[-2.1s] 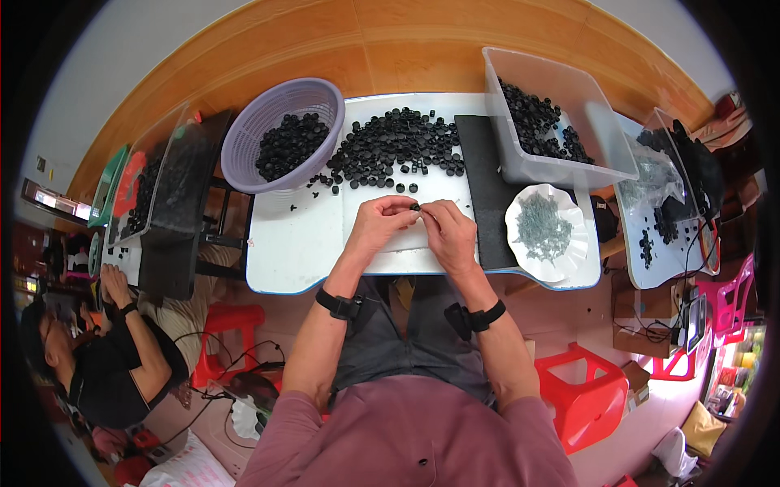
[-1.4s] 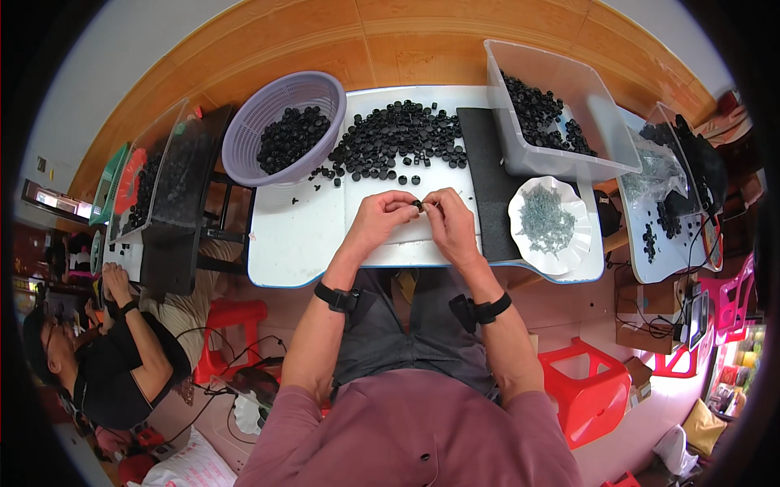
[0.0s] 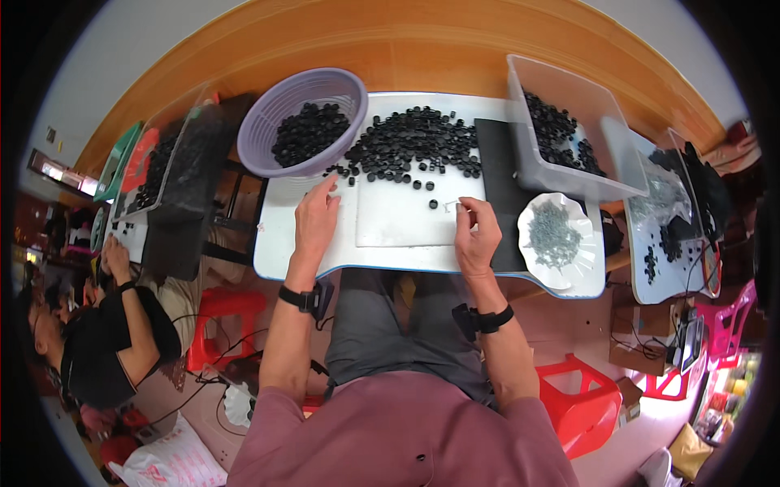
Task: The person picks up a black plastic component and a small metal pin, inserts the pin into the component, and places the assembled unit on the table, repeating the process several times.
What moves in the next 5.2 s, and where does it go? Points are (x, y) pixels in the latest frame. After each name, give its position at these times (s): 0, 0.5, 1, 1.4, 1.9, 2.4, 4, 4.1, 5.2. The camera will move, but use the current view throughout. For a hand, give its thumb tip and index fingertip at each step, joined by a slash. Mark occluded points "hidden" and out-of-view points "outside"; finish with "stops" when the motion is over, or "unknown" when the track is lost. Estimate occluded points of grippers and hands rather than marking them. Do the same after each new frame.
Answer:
left hand: (341, 198)/(341, 183) (434, 214)/(435, 202) (429, 212)/(427, 199) (431, 215)/(430, 200) (430, 212)/(430, 199) (427, 209)/(426, 193) (402, 160)/(401, 153) (402, 159)/(400, 153) (396, 166)/(398, 158)
right hand: (457, 207)/(460, 200) (485, 199)/(486, 196) (481, 203)/(477, 200) (458, 207)/(457, 203) (449, 208)/(449, 201) (451, 206)/(452, 200) (443, 209)/(446, 207) stops

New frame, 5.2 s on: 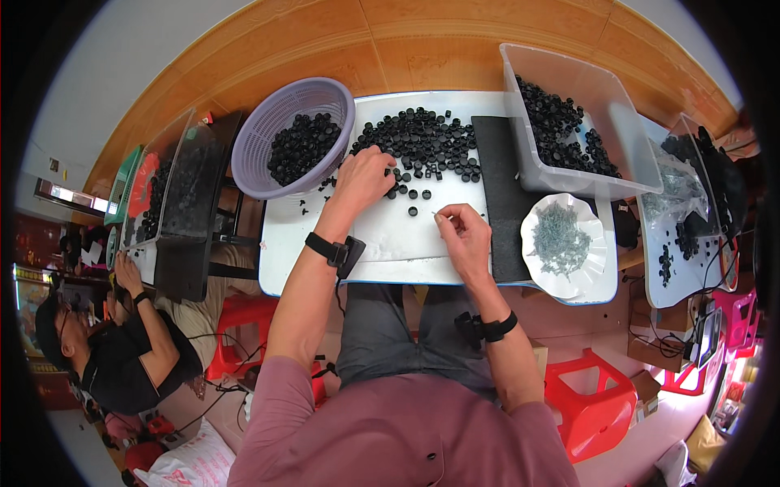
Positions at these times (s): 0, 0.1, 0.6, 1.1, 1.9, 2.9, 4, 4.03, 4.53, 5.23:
small metal pin: (434, 214) (434, 214) (434, 214) (430, 217) (422, 227) (424, 227) (423, 226) (424, 225) (429, 224) (432, 223)
small black plastic connector: hidden hidden (395, 167) (408, 207) (417, 224) (417, 225) (419, 225) (420, 224) (425, 224) (427, 222)
left hand: (389, 174)/(391, 165) (390, 175)/(394, 166) (393, 174)/(393, 164) (408, 214)/(408, 200) (420, 229)/(418, 214) (420, 231)/(418, 219) (417, 230)/(419, 218) (418, 230)/(419, 218) (426, 232)/(423, 218) (425, 231)/(422, 219)
right hand: (439, 218)/(442, 216) (438, 218)/(441, 216) (437, 218)/(440, 216) (436, 221)/(437, 218) (426, 229)/(426, 222) (430, 229)/(431, 223) stops

